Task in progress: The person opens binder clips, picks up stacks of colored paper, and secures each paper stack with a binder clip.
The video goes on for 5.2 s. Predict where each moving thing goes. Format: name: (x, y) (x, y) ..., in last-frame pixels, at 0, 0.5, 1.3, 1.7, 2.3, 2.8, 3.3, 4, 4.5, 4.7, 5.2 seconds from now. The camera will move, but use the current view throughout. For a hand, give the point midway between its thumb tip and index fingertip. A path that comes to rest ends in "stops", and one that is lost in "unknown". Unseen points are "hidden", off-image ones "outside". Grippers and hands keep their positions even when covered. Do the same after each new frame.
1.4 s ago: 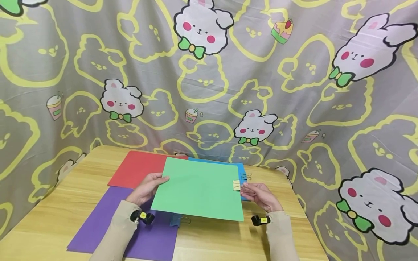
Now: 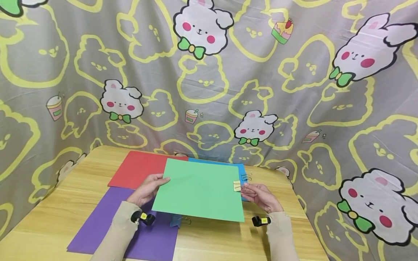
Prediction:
green paper stack: (199, 189) (199, 189) (200, 189) (199, 187) (201, 186) (204, 190) (210, 192) (218, 197) (225, 204) (227, 207) (230, 213)
yellow binder clip: (238, 186) (237, 186) (238, 185) (238, 184) (238, 182) (242, 184) (247, 186) (255, 192) (260, 197) (263, 200) (265, 205)
left hand: (170, 178) (170, 178) (170, 178) (169, 177) (171, 177) (173, 177) (178, 177) (181, 185) (189, 191) (187, 195) (190, 203)
right hand: (244, 188) (244, 188) (245, 187) (244, 183) (240, 184) (243, 186) (248, 188) (256, 194) (262, 200) (264, 203) (266, 209)

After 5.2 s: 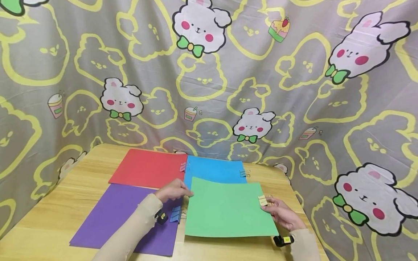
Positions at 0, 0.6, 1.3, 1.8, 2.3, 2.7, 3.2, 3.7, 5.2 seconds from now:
green paper stack: (229, 209) (226, 216) (223, 220) (221, 221) (220, 222) stops
yellow binder clip: (263, 201) (259, 206) (256, 210) (256, 213) (255, 214) (256, 215) (257, 215) (256, 216) hidden
left hand: (190, 199) (184, 203) (182, 207) (181, 209) (180, 210) (181, 211) (181, 209) (176, 191) (169, 170)
right hand: (264, 205) (260, 210) (258, 214) (255, 216) (255, 217) (255, 219) (258, 219) (264, 203) (227, 177)

